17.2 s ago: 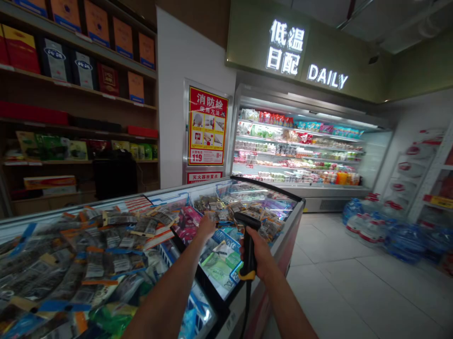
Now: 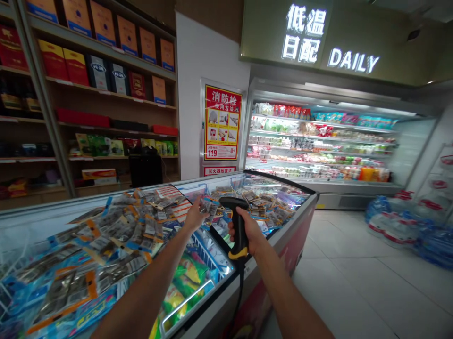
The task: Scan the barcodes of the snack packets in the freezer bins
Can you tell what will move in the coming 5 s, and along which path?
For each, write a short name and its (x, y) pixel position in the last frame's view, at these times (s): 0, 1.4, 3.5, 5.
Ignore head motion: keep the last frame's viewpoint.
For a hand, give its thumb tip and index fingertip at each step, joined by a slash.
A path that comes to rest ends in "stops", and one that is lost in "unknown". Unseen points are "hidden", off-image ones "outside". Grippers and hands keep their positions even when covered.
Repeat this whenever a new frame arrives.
black and yellow barcode scanner: (238, 227) (264, 217) (179, 223) (196, 217)
small dark snack packet: (205, 206) (240, 216) hidden hidden
left hand: (208, 214)/(202, 195) (242, 218)/(239, 203) (182, 218)/(189, 219) (202, 209)/(202, 218)
right hand: (237, 208)/(231, 218) (264, 203)/(260, 210) (190, 206)/(185, 210) (231, 199)/(231, 199)

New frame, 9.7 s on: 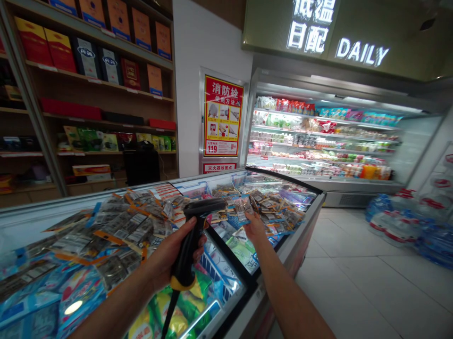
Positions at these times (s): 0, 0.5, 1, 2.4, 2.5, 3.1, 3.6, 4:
black and yellow barcode scanner: (191, 240) (187, 238) (174, 234) (179, 242) (178, 242) (175, 238) (166, 230) (161, 230)
blue-edged snack packet: (243, 209) (244, 207) (259, 223) hidden hidden hidden hidden hidden
orange-edged brown snack packet: hidden hidden hidden (230, 208) (230, 207) (245, 199) (253, 202) hidden
left hand: (197, 220)/(207, 227) (195, 219)/(201, 228) (183, 216)/(183, 231) (188, 220)/(193, 232) (189, 221)/(195, 232) (186, 219)/(190, 230) (175, 212)/(177, 224) (171, 211)/(174, 221)
right hand: (245, 212)/(249, 209) (248, 209)/(251, 204) (268, 216)/(270, 208) (230, 216)/(233, 213) (231, 216)/(234, 213) (243, 207)/(245, 203) (250, 206)/(250, 200) (182, 233)/(181, 223)

